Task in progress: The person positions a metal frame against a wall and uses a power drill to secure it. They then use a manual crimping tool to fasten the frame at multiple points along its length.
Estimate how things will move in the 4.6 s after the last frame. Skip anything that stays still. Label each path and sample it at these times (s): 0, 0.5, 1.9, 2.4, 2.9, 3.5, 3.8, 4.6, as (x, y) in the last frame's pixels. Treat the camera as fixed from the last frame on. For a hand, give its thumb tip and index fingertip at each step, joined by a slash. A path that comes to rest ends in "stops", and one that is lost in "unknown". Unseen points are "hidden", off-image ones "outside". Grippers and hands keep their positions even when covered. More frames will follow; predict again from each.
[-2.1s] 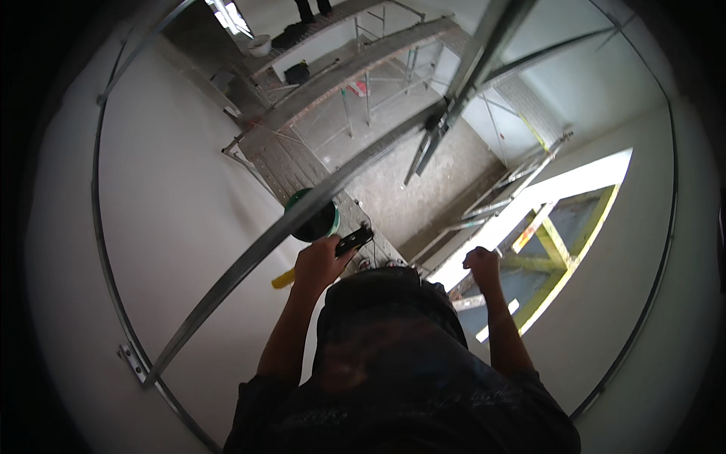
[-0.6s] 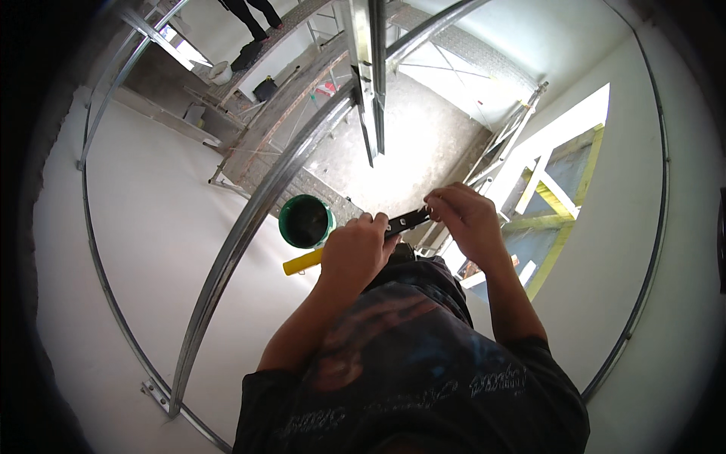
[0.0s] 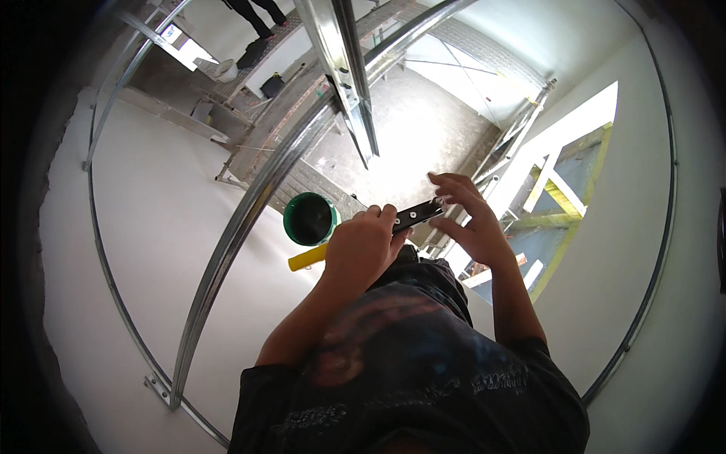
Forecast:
black and yellow hand riveter: (402, 221) (422, 203) (395, 162) (385, 156) (386, 156) (397, 149) (389, 151) (408, 150)
left hand: (406, 232)/(387, 222) (405, 198)/(398, 181) unknown
right hand: (435, 218)/(433, 184) (408, 222)/(396, 202) (376, 166)/(370, 158) (367, 165)/(360, 159) (369, 166)/(364, 160) (380, 158)/(379, 156) (371, 160)/(370, 153) (385, 164)/(393, 162)

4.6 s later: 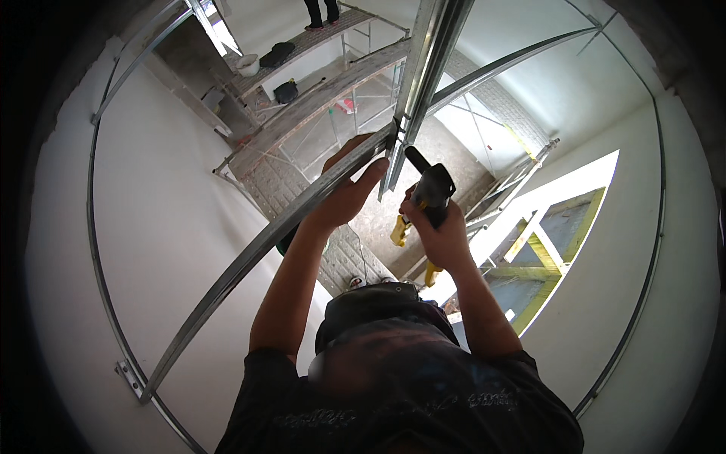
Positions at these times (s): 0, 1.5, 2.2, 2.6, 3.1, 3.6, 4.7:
black and yellow hand riveter: (430, 197) (447, 208) (505, 249) (436, 191) (416, 237) (467, 218) (408, 194)
left hand: (387, 164)/(384, 136) (365, 175)/(370, 154) (389, 175)/(404, 199) (383, 169)/(388, 195) (388, 191)/(400, 207) (358, 190)/(369, 184) (355, 239)/(340, 234)
right hand: (408, 207)/(413, 205) (430, 217)/(431, 197) (452, 246)/(458, 229) (442, 234)/(447, 218) (434, 228)/(438, 212) (441, 228)/(441, 210) (408, 216)/(385, 203)

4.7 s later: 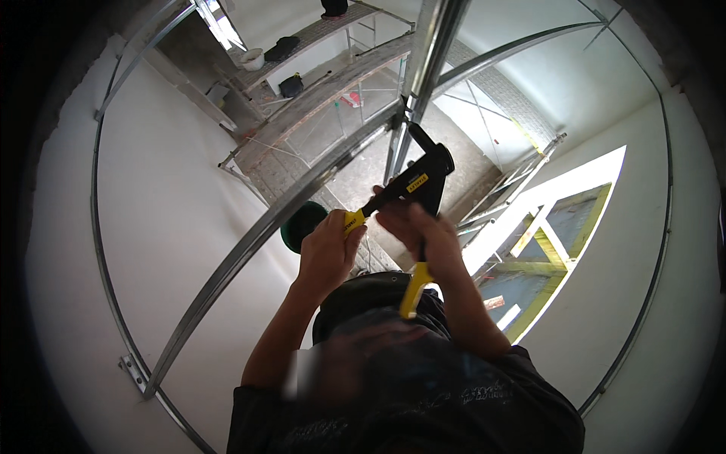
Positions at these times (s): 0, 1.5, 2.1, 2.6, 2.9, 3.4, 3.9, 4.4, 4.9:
black and yellow hand riveter: (416, 184) (479, 259) (422, 325) (423, 319) (430, 297) (445, 300) (540, 304) (609, 322) (597, 330)
yellow-handled tin snips: hidden hidden hidden hidden hidden (302, 231) (446, 230) (457, 296) (406, 329)
left hand: (363, 229)/(347, 225) (342, 278)/(332, 275) (316, 248)/(312, 250) (315, 226)/(310, 223) (308, 219)/(306, 221) (291, 226)/(287, 230) (429, 204)/(434, 200) (541, 274)/(545, 266) (517, 292)/(521, 280)
right hand: (417, 206)/(394, 193) (472, 268)/(467, 272) (416, 330)/(418, 335) (418, 322)/(418, 325) (425, 301)/(425, 302) (438, 303)/(443, 304) (527, 319)/(545, 294) (609, 355)/(628, 298) (618, 340)/(608, 316)

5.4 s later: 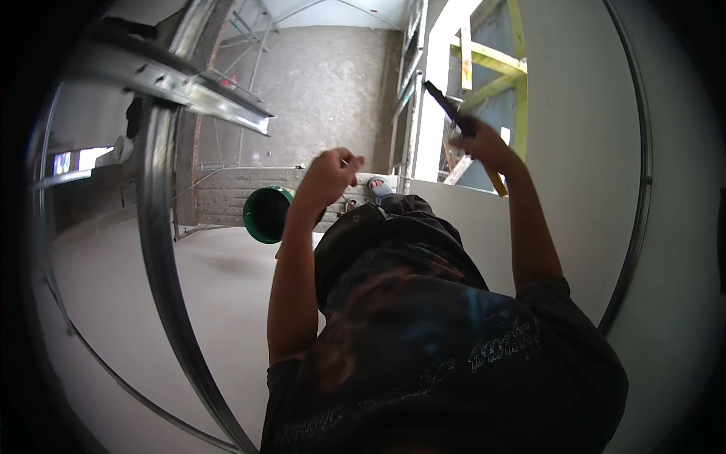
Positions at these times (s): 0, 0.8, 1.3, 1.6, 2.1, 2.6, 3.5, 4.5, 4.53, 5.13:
black and yellow hand riveter: (463, 123) (441, 218) hidden hidden hidden hidden hidden hidden hidden hidden
yellow-handled tin snips: (318, 218) (370, 179) (374, 135) (389, 130) (384, 128) (370, 60) (350, 24) (347, 2) (346, 2) outside
left hand: (367, 160)/(357, 168) (428, 173)/(423, 172) (308, 47)/(338, 66) (295, 80)/(298, 66) (354, 147)/(368, 117) (239, 118)/(217, 104) (206, 67)/(243, 34) (249, 35)/(266, 32) (253, 32)/(262, 30) (268, 41)/(270, 31)
right hand: (453, 145)/(458, 134) (420, 206)/(420, 203) (370, 163)/(375, 132) (397, 159)/(401, 147) (392, 189)/(384, 193) (399, 105)/(411, 61) (383, 70)/(405, 19) (389, 37)/(416, 8) (389, 38)/(419, 9) (395, 20)/(410, 7)

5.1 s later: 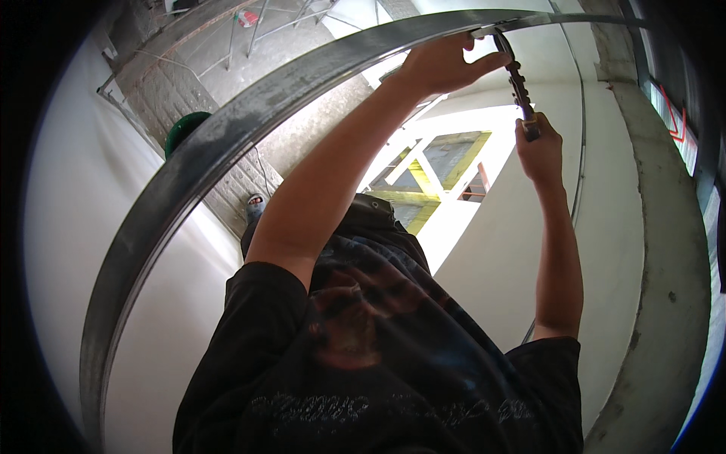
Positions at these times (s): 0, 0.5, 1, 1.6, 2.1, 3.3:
yellow-handled tin snips: (520, 91) (513, 86) (512, 88) (512, 79) (514, 83) (473, 122)
left hand: (506, 69)/(467, 48) (543, 129)/(526, 118) (556, 139)/(548, 132) (559, 133)/(550, 127) (559, 130)/(545, 135) (517, 144)/(512, 150)
right hand: (518, 121)/(525, 123) (516, 132)/(527, 128) (515, 134)/(526, 126) (516, 134)/(528, 120) (524, 129)/(528, 117) (488, 181)/(456, 163)

